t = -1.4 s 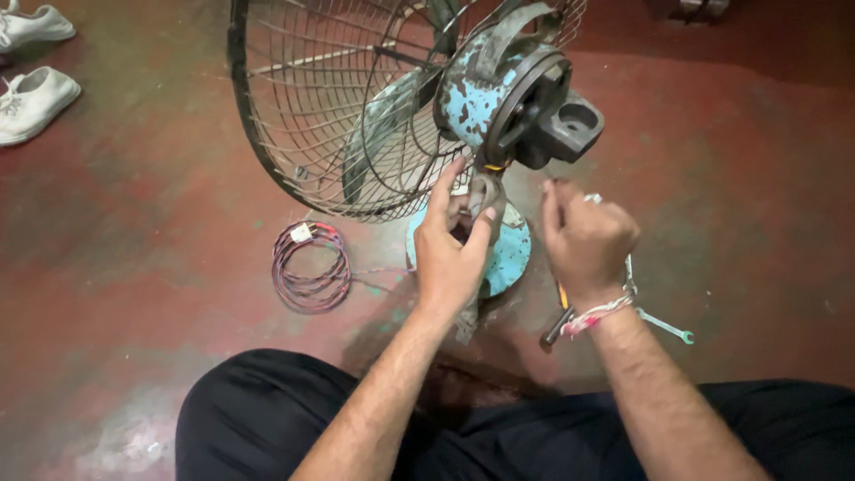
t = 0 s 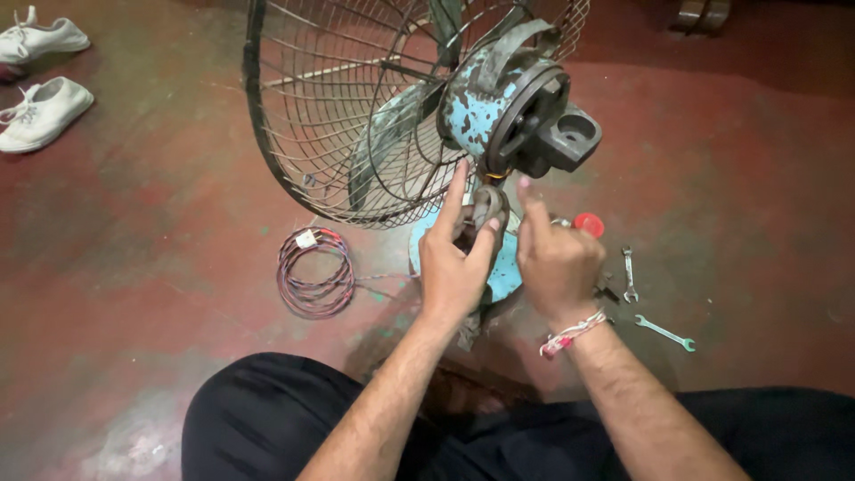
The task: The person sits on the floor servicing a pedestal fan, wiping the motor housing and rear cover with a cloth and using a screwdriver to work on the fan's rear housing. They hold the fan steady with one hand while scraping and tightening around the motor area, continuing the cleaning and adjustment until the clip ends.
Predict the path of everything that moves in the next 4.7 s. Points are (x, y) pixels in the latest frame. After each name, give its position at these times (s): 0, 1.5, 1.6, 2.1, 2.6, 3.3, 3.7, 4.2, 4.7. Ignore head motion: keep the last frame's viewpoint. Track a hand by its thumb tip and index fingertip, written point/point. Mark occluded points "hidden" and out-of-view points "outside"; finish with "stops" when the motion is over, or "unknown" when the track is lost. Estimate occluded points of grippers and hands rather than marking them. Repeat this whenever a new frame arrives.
flat metal scraping blade: hidden (543, 231) (540, 233) (542, 205) (532, 210) (529, 207) (533, 208) (558, 205) (535, 207)
right hand: (531, 216)/(525, 179) (533, 211)/(528, 187) (530, 211)/(527, 187) (537, 203)/(542, 206) (529, 203)/(531, 213) (525, 206)/(529, 224) (530, 204)/(532, 222) (545, 191)/(550, 212) (536, 214)/(542, 205)

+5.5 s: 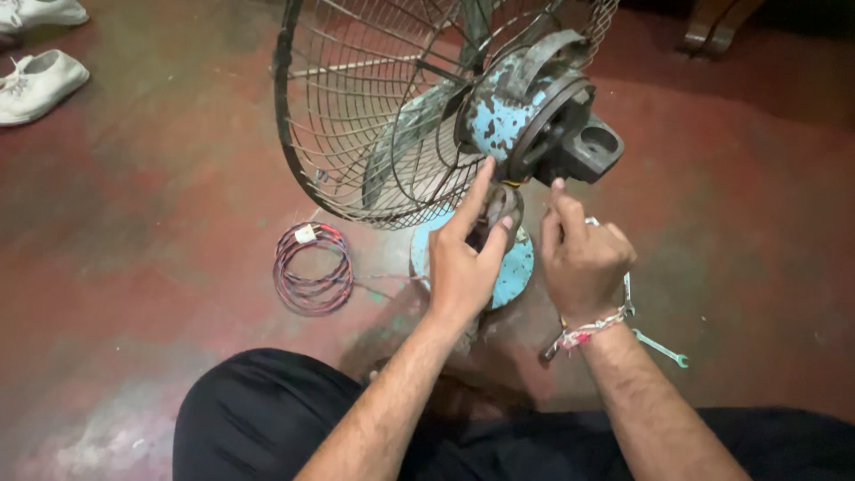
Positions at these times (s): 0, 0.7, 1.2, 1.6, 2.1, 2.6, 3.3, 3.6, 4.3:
blue metal fan with wire guard: (484, 126) (481, 126) (482, 125) (477, 126) (480, 129) (472, 127) (480, 128) (477, 128) (462, 126)
grey cleaning cloth: (494, 227) (492, 228) (493, 228) (487, 226) (492, 229) (488, 229) (492, 227) (488, 228) (455, 228)
flat metal scraping blade: hidden hidden hidden hidden (555, 232) hidden hidden hidden (557, 208)
left hand: (505, 222)/(486, 159) (504, 222)/(486, 157) (505, 223)/(487, 158) (501, 221)/(482, 153) (505, 227)/(487, 160) (500, 228)/(481, 161) (504, 224)/(486, 158) (501, 227)/(480, 181) (525, 232)/(531, 173)

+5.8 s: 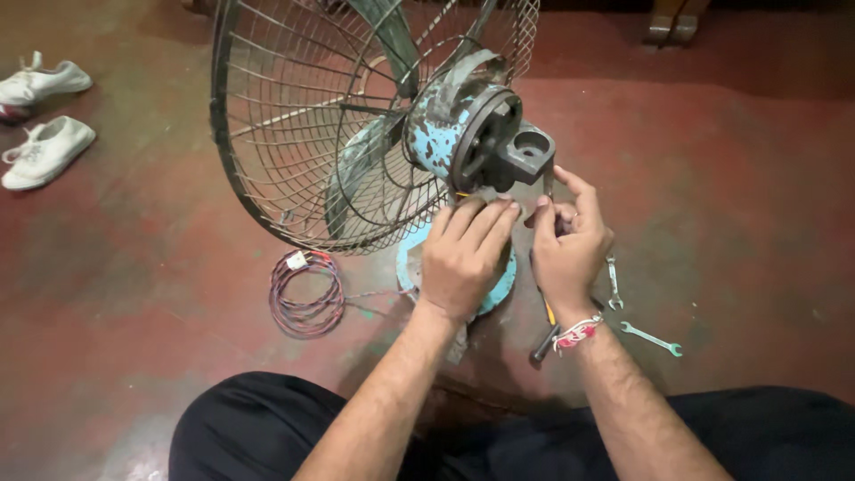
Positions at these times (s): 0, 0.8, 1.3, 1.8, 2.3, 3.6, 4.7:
grey cleaning cloth: (460, 337) (477, 268) (480, 277) (478, 277) (471, 279) stops
flat metal scraping blade: (550, 200) (571, 190) (603, 206) (588, 183) (580, 207) (561, 208) (567, 187)
left hand: (503, 229)/(514, 199) (455, 217)/(441, 164) (454, 210)/(483, 158) (460, 214)/(476, 157) (451, 218)/(461, 165) (448, 226)/(457, 164) (441, 216)/(456, 159)
right hand: (544, 197)/(557, 170) (565, 193)/(567, 176) (572, 184)/(573, 175) (571, 177)/(569, 173) (557, 192)/(559, 179) (552, 189)/(547, 191) (547, 175)/(550, 183)

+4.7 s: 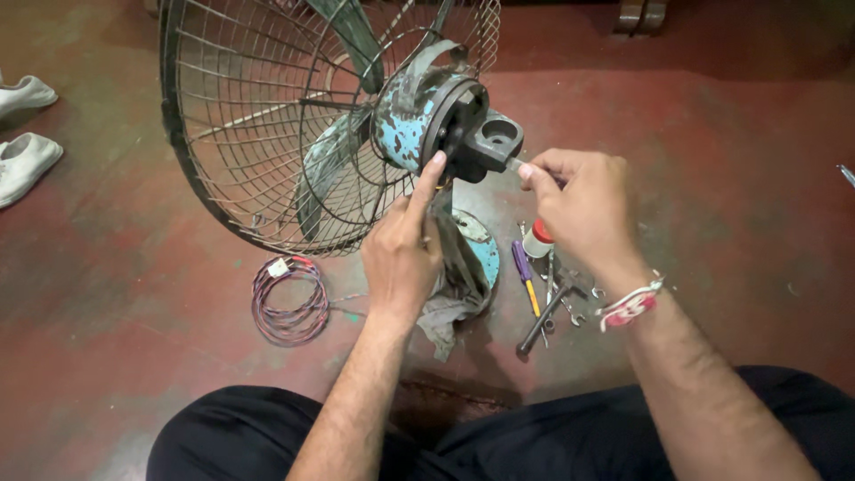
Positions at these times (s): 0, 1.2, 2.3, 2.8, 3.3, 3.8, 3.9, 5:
flat metal scraping blade: (548, 180) (524, 183) (573, 192) (570, 191) (548, 178) (573, 189) (550, 183) (510, 200)
left hand: (425, 215)/(437, 158) (437, 227)/(443, 162) (425, 225)/(440, 164) (426, 228)/(439, 164) (433, 229)/(446, 164) (446, 224)/(446, 159) stops
right hand: (528, 170)/(531, 177) (532, 176)/(529, 197) (530, 174)/(536, 169) (535, 185)/(531, 170) (547, 179)/(542, 173) (546, 177)/(540, 172) (535, 179)/(525, 181) (514, 201)/(498, 211)

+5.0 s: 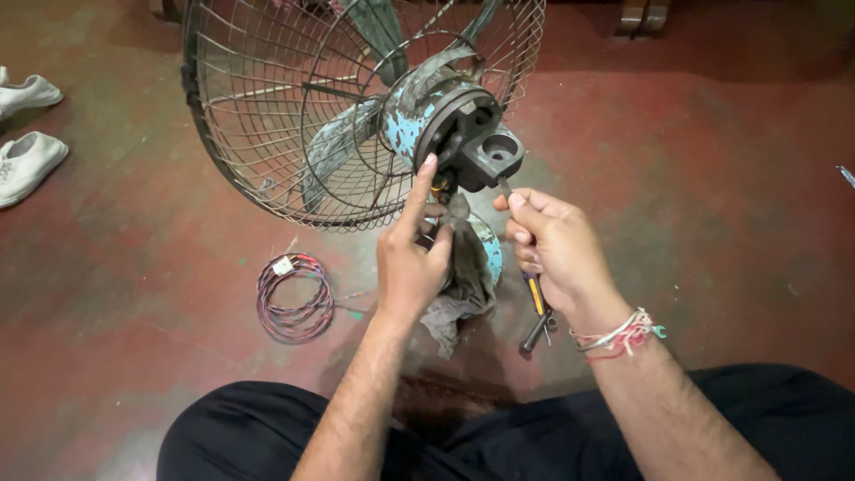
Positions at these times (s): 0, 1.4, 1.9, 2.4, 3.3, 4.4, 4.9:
flat metal scraping blade: (512, 199) (514, 200) (533, 201) (545, 198) (535, 184) (546, 191) (548, 220)
left hand: (448, 228)/(426, 156) (447, 230)/(428, 157) (448, 228)/(428, 155) (454, 231)/(437, 157) (458, 229)/(442, 155) (455, 224)/(445, 163) (454, 212)/(455, 195)
right hand: (515, 200)/(499, 210) (517, 200)/(499, 210) (535, 182)/(526, 193) (522, 177)/(521, 198) (539, 181)/(539, 201) (531, 187)/(532, 210) (521, 208)/(525, 212)

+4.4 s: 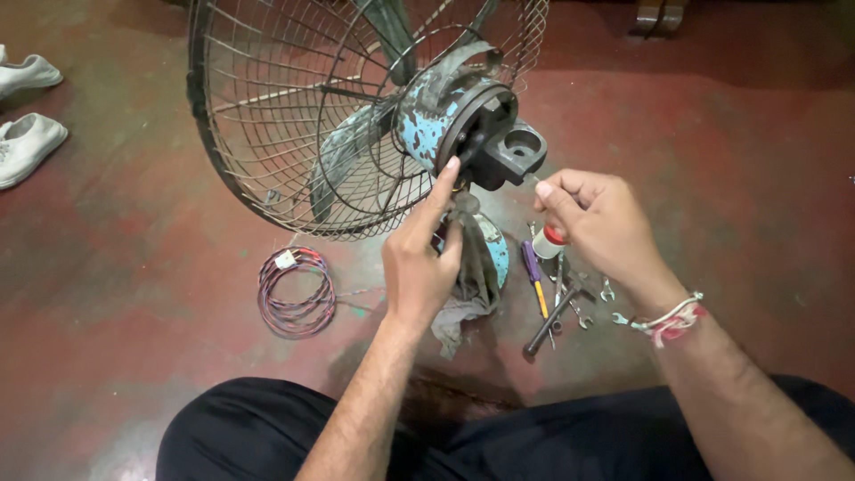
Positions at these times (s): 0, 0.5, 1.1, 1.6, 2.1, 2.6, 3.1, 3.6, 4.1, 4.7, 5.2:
blue metal fan with wire guard: (421, 132) (428, 133) (428, 133) (428, 133) (428, 127) (427, 129) (422, 126) (432, 124) (456, 124) (479, 118) (478, 118)
grey cleaning cloth: (472, 273) (471, 265) (470, 252) (493, 217) (464, 156) (437, 255) (464, 197) (445, 245) (470, 239) (497, 234) (496, 233)
flat metal scraping blade: (550, 192) (551, 222) (581, 203) (599, 177) (578, 188) (564, 189) (559, 190) (547, 186) (529, 170) (542, 151) (541, 153)
left hand: (458, 222)/(451, 160) (458, 210)/(460, 193) (459, 189)/(456, 167) (509, 185)/(515, 156) (471, 147)/(459, 127) (395, 183)/(399, 175) (467, 171)/(457, 145) (421, 183)/(419, 166) (453, 182)/(451, 154) (488, 172)/(477, 135) (486, 171)/(477, 138)
right hand: (536, 188)/(535, 210) (525, 208)/(529, 213) (558, 184)/(557, 187) (585, 162)/(577, 161) (560, 174)/(554, 175) (546, 173)/(538, 174) (540, 175)/(533, 174) (539, 184)/(524, 156) (533, 172)/(528, 153) (546, 150)/(547, 139) (540, 153)/(539, 146)

